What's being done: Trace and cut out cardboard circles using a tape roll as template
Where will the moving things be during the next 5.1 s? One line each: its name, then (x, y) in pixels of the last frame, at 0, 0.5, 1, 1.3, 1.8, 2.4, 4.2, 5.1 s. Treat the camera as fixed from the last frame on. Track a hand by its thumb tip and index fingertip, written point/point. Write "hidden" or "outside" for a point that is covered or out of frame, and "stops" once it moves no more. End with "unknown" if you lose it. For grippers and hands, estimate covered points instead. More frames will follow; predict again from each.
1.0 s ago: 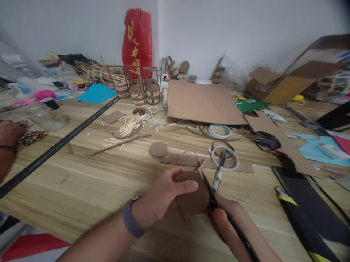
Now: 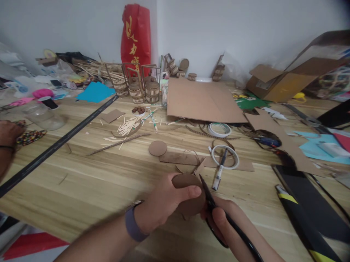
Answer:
left hand: (205, 191)/(201, 186) (205, 190)/(201, 184) (206, 194)/(202, 187) (205, 193)/(200, 188) (207, 199)/(204, 194) (209, 204)/(206, 206) (208, 203)/(201, 192) (210, 195)/(204, 193)
right hand: (213, 208)/(205, 220) (213, 211)/(207, 225) (216, 213)/(207, 224) (215, 214)/(208, 225) (216, 217)/(209, 225) (217, 226)/(207, 225) (212, 219)/(210, 223) (217, 230)/(208, 224)

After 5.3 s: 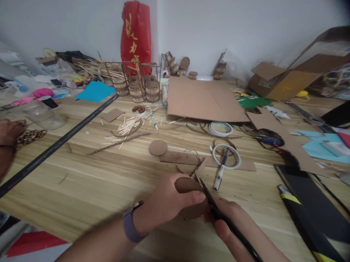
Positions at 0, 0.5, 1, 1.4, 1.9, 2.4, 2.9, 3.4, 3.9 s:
black scissors: (214, 207) (214, 208) (213, 208) (212, 207) (212, 206) (212, 205) (221, 198) (223, 207) (220, 209)
left hand: (211, 197)/(205, 190) (212, 199)/(207, 190) (210, 199)/(202, 190) (210, 198)/(204, 190) (210, 198)/(205, 191) (208, 196)/(203, 186) (200, 192)/(191, 184) (206, 192)/(201, 190) (205, 200)/(202, 197)
right hand: (216, 225)/(206, 223) (215, 223)/(209, 225) (215, 220)/(212, 227) (215, 218)/(213, 228) (212, 220)/(215, 226) (209, 216)/(211, 228) (208, 201)/(213, 220) (203, 224)/(203, 197) (194, 226)/(207, 209)

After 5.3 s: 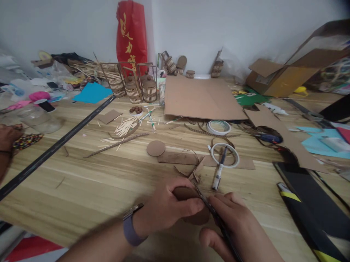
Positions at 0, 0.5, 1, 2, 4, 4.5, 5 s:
larger cardboard circle: (192, 205) (190, 205) (186, 202) (185, 206) (159, 149) (138, 149) (121, 153)
black scissors: (216, 217) (214, 216) (212, 211) (209, 212) hidden hidden hidden
smaller cardboard circle: (156, 148) (156, 148) (156, 148) (156, 148) hidden (137, 155) (133, 152)
bunch of cardboard trimmings: (194, 170) (194, 170) (194, 170) (194, 170) (194, 170) (194, 170) (191, 184)
left hand: (204, 205)/(193, 205) (205, 205)/(200, 202) (202, 200)/(199, 196) (201, 205)/(197, 202) (158, 161)/(165, 145) (140, 161)/(146, 147) (210, 194)/(211, 164)
right hand: (199, 244)/(206, 221) (198, 232)/(202, 220) (211, 235)/(210, 229) (207, 229)/(208, 231) unknown

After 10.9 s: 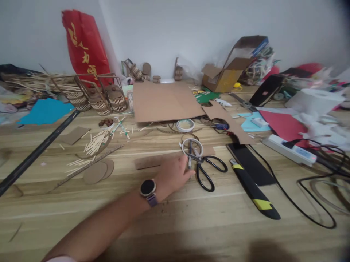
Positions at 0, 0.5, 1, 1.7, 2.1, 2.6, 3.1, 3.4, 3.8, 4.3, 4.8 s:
black scissors: (200, 161) (200, 163) (193, 195) (185, 193) stops
marker pen: (190, 158) (192, 151) (178, 158) (142, 140) stops
white tape roll: (192, 148) (192, 148) (192, 148) (192, 149) (186, 141) (156, 138) stops
long cardboard strip: (170, 158) (170, 158) (170, 158) (173, 152) (177, 164) (177, 173) (181, 172) (181, 171) (182, 164) stops
large cardboard sheet: (165, 101) (165, 101) (165, 101) (165, 101) (165, 101) (165, 101) (165, 101) (165, 101) (165, 99) (168, 85) (191, 68)
left hand: (193, 173)/(185, 166) (193, 174)/(195, 168) (167, 176)/(170, 180) (169, 163)/(170, 155) (170, 171)/(170, 169) (170, 181)/(169, 179) (171, 179)/(171, 177) (170, 179)/(172, 175) (168, 168)/(173, 168) (173, 171)/(175, 167) (169, 146)/(173, 141)

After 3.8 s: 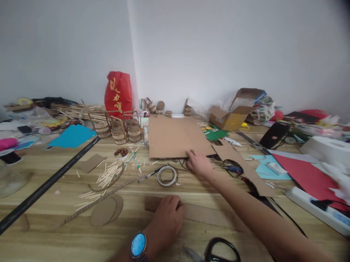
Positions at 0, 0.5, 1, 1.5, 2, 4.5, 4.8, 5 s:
large cardboard sheet: (177, 137) (181, 125) (200, 114) (210, 111) (224, 105) (246, 104) (253, 105) (254, 105)
creased cardboard piece: hidden (174, 127) (174, 127) (174, 127) (174, 127) hidden (187, 119) (186, 114)
left hand: (178, 215)/(183, 215) (183, 220)/(185, 214) (181, 188)/(184, 182) (175, 164)/(174, 162) (158, 160)/(158, 159) unknown
right hand: (187, 162)/(187, 155) (193, 145)/(193, 140) (206, 137)/(208, 134) (213, 135)/(215, 133) (220, 137)/(222, 137) (230, 142)/(234, 152) stops

